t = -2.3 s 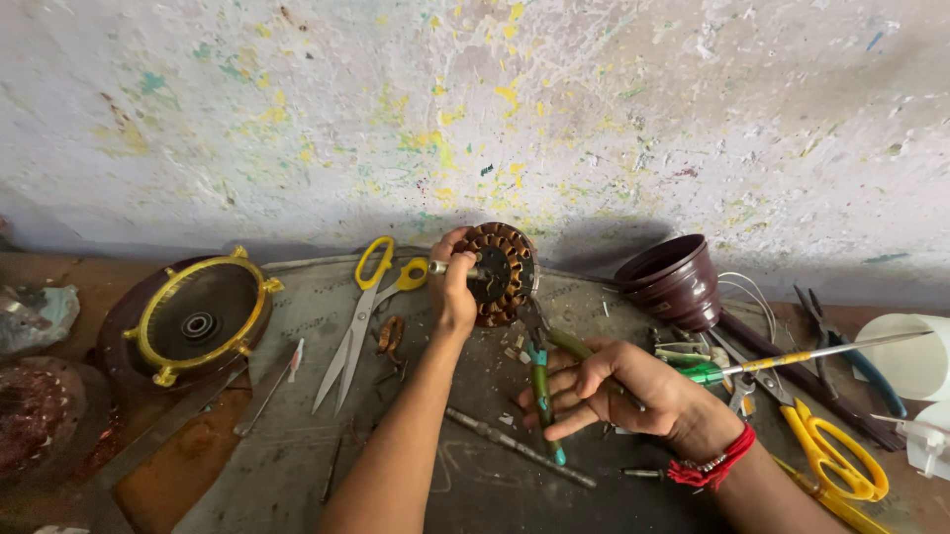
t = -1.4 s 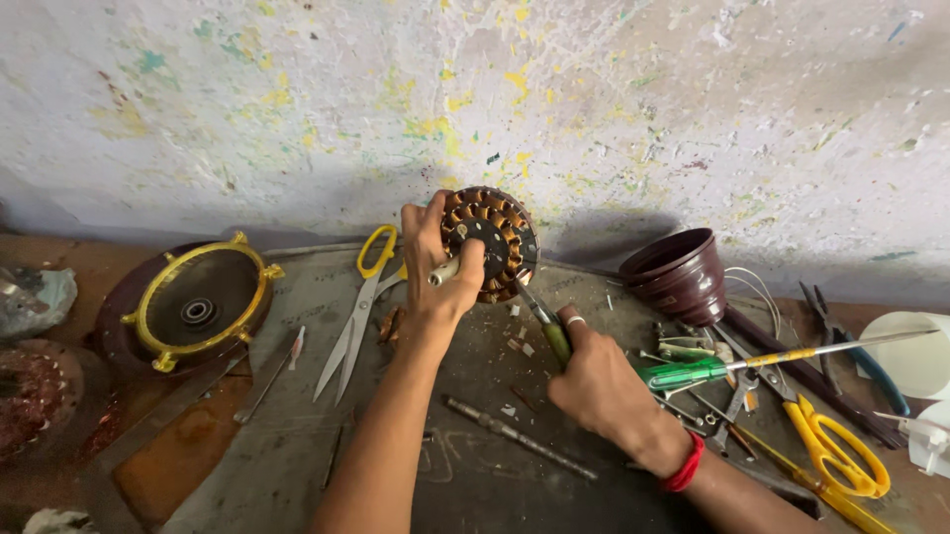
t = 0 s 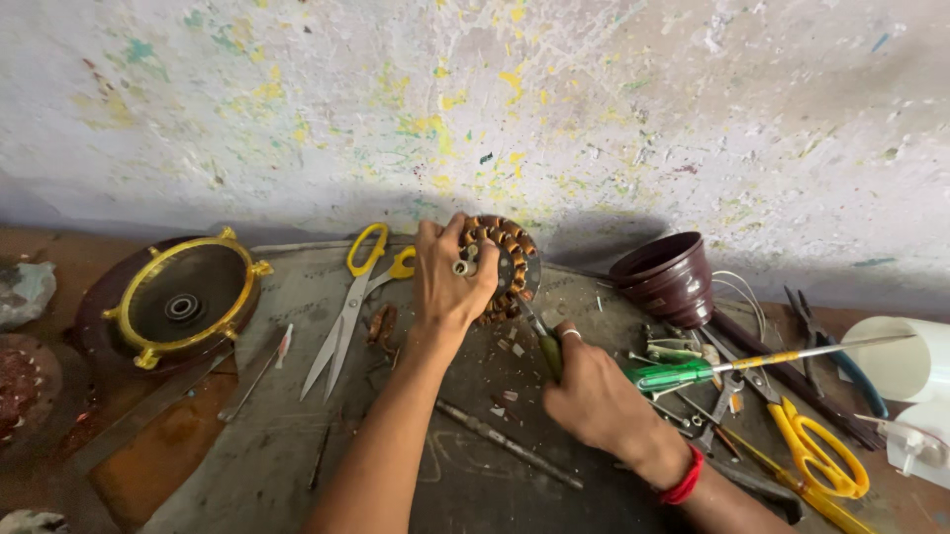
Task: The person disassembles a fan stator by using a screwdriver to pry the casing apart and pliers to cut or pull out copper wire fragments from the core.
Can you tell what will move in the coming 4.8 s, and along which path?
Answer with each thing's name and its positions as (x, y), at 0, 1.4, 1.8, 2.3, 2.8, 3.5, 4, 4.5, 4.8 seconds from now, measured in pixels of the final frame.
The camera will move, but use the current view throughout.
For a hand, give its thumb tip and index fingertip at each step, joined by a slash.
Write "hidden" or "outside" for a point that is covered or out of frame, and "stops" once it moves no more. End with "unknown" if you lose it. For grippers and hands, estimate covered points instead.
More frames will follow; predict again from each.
fan stator with copper windings: (496, 267) (506, 273) (506, 278) (510, 285) (488, 271) (479, 278) (487, 280) (488, 278) (472, 292)
green-handled cutting pliers: (545, 341) (541, 360) (551, 360) (551, 355) (525, 350) (524, 361) (530, 362) (534, 354) (456, 381)
copper wire fragment: hidden hidden hidden hidden hidden hidden hidden (523, 294) (409, 367)
left hand: (491, 245)/(458, 220) (484, 261)/(481, 219) (485, 269)/(498, 226) (492, 265)/(502, 216) (467, 245)/(472, 214) (453, 254)/(468, 224) (466, 267)/(496, 225) (472, 256)/(492, 223) (477, 252)/(466, 238)
right hand: (558, 365)/(564, 339) (564, 392)/(523, 367) (569, 407)/(538, 371) (548, 397)/(539, 379) (539, 402)/(508, 387) (566, 391)/(509, 373) (517, 374)/(523, 390) (524, 398)/(529, 389) (490, 422)/(475, 359)

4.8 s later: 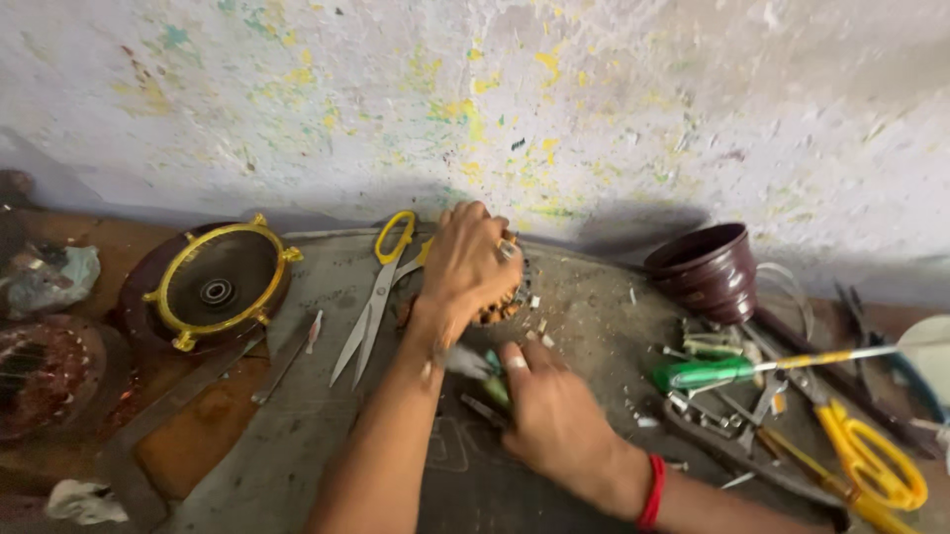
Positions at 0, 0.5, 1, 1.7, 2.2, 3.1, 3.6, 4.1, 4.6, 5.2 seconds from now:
fan stator with copper windings: (497, 282) (497, 277) (501, 269) (485, 264) (485, 264) (485, 264) (498, 266) (520, 261) (543, 242) (530, 250)
green-handled cutting pliers: (482, 371) (549, 305) (600, 294) (588, 307) (601, 290) (597, 280) (590, 286) (576, 301) (609, 270) (594, 305)
copper wire fragment: (435, 356) (542, 244) (605, 239) (590, 247) (388, 287) hidden hidden hidden (395, 305) (395, 305)
left hand: (503, 242)/(492, 227) (503, 246)/(495, 204) (489, 196)/(490, 196) (593, 262)/(597, 242) (390, 246)/(388, 267) (506, 260)/(464, 199) (519, 245)/(475, 223) (543, 235)/(511, 235) (571, 225)/(516, 195) (548, 233)/(499, 213)
right hand: (516, 413)/(501, 349) (547, 339)/(544, 308) (585, 331)/(579, 298) (586, 337)/(589, 302) (599, 337)/(580, 297) (592, 336)/(577, 309) (596, 337)/(581, 297) (598, 353)/(557, 314) (631, 327)/(591, 281) (621, 353)/(584, 309)

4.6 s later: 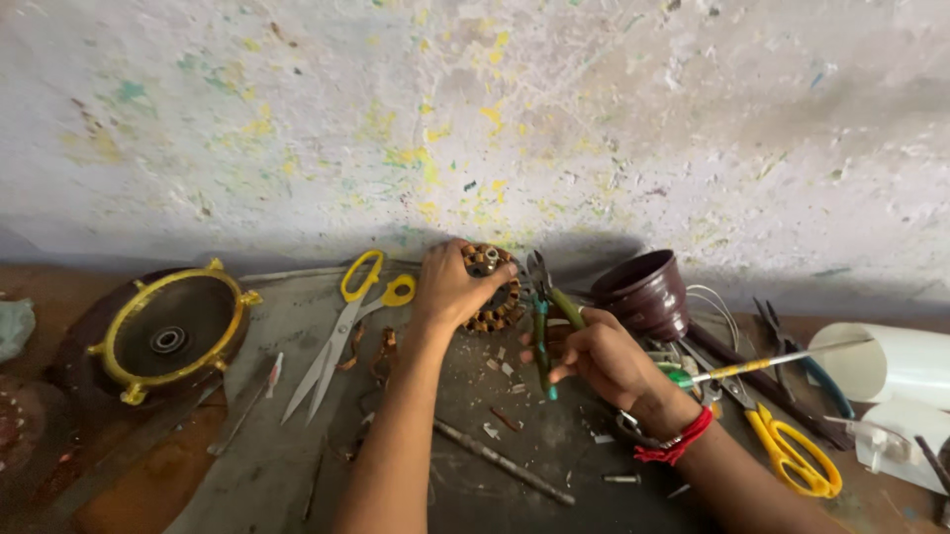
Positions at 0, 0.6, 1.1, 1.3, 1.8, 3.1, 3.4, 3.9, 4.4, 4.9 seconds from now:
fan stator with copper windings: (488, 288) (478, 296) (474, 297) (463, 303) (468, 305) (485, 302) (477, 300) stops
green-handled cutting pliers: (548, 307) (541, 341) (522, 359) (521, 361) (512, 383) (532, 368) (525, 368) (523, 366) (521, 365) (555, 335)
left hand: (513, 270)/(463, 247) (494, 279)/(450, 265) (473, 282)/(454, 259) (463, 282)/(450, 266) (477, 276)/(449, 262) (483, 261)/(489, 277) (463, 252)/(484, 272) (435, 258)/(457, 284) (434, 259)/(457, 283) (444, 255)/(456, 272)
right hand: (572, 357)/(534, 319) (568, 383)/(534, 346) (565, 393)/(517, 367) (564, 394)/(515, 371) (557, 402)/(506, 394) (534, 396)/(527, 386) (547, 394)/(515, 385) (558, 377)/(512, 379) (558, 384)/(505, 361) (573, 368)/(535, 339)

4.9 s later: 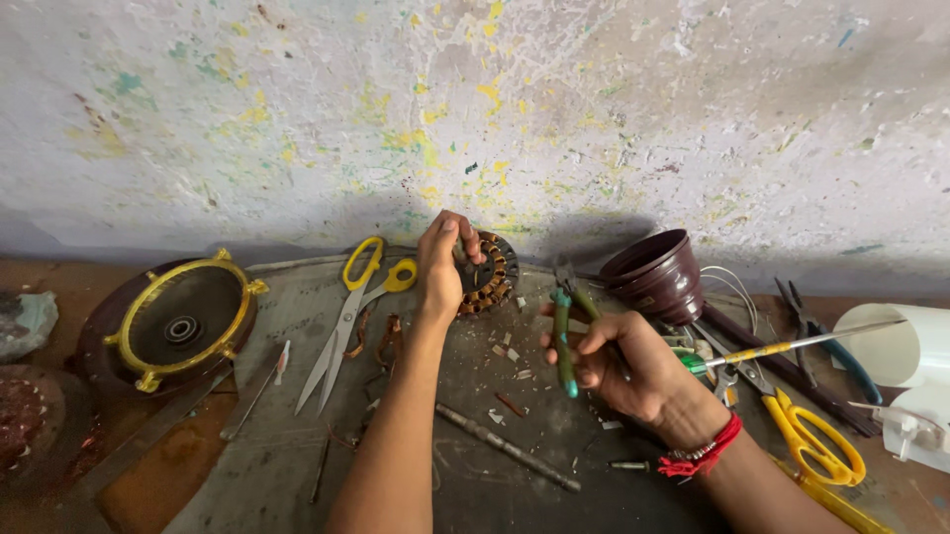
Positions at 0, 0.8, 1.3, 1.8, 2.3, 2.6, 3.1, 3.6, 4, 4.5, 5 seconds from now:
green-handled cutting pliers: (568, 311) (532, 343) (532, 348) (538, 342) (526, 346) (526, 349) (525, 353) (511, 354) (511, 355) (518, 362) (522, 355)
left hand: (452, 223)/(465, 241) (454, 226)/(458, 248) (452, 230)/(455, 253) (458, 222)/(467, 256) (452, 221)/(462, 249) (446, 224)/(454, 251) (446, 228)/(450, 255) (444, 227)/(448, 255) (439, 222)/(445, 248) (447, 225)/(451, 249) (451, 226)/(454, 255)
right hand: (588, 347)/(546, 315) (579, 375)/(521, 349) (583, 374)/(525, 358) (561, 359)/(525, 351) (529, 391)/(521, 375) (526, 398)/(524, 385) (567, 378)/(512, 372) (530, 380)/(506, 367) (525, 400)/(512, 362) (552, 397)/(498, 373) (556, 369)/(500, 366)

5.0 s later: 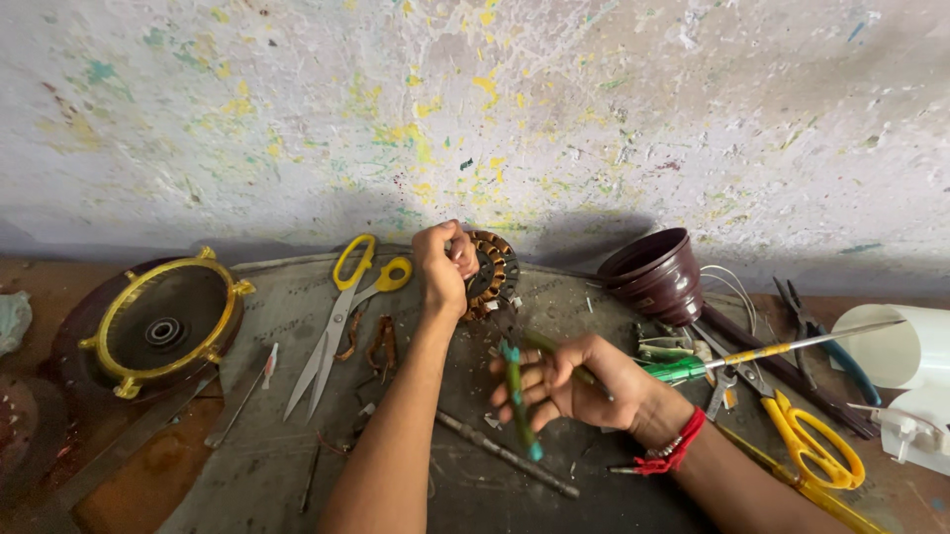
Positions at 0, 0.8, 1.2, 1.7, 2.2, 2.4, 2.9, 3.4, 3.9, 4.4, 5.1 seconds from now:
green-handled cutting pliers: (520, 360) (514, 354) (525, 348) (525, 352) (528, 344) (528, 344) (598, 297) (545, 329) (530, 348) (533, 344) (525, 350)
right hand: (554, 375)/(496, 371) (529, 385)/(498, 366) (553, 363)/(498, 356) (528, 395)/(529, 383) (555, 365)/(502, 352) (545, 376)/(513, 358) (606, 329)/(574, 291) (561, 365)/(521, 339) (549, 408)/(501, 352) (551, 393)/(506, 347) (544, 393)/(501, 352)

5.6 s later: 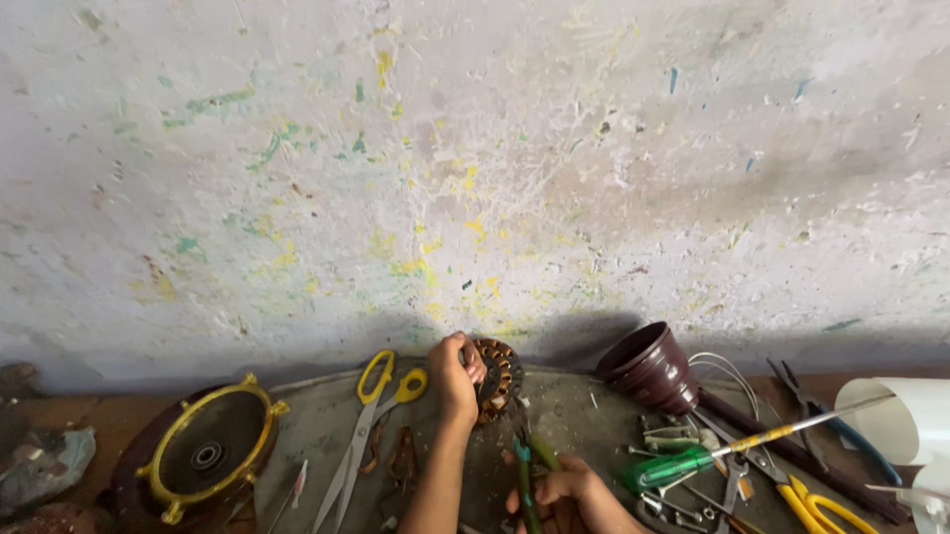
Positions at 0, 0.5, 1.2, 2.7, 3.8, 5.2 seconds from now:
green-handled cutting pliers: (531, 454) (526, 454) (522, 451) (516, 465) (513, 459) (529, 453)
right hand: (543, 489)/(509, 456) (550, 496)/(510, 465) (540, 475)/(523, 438) (566, 500)/(495, 482) (545, 464)/(502, 471) (564, 476)/(509, 471)

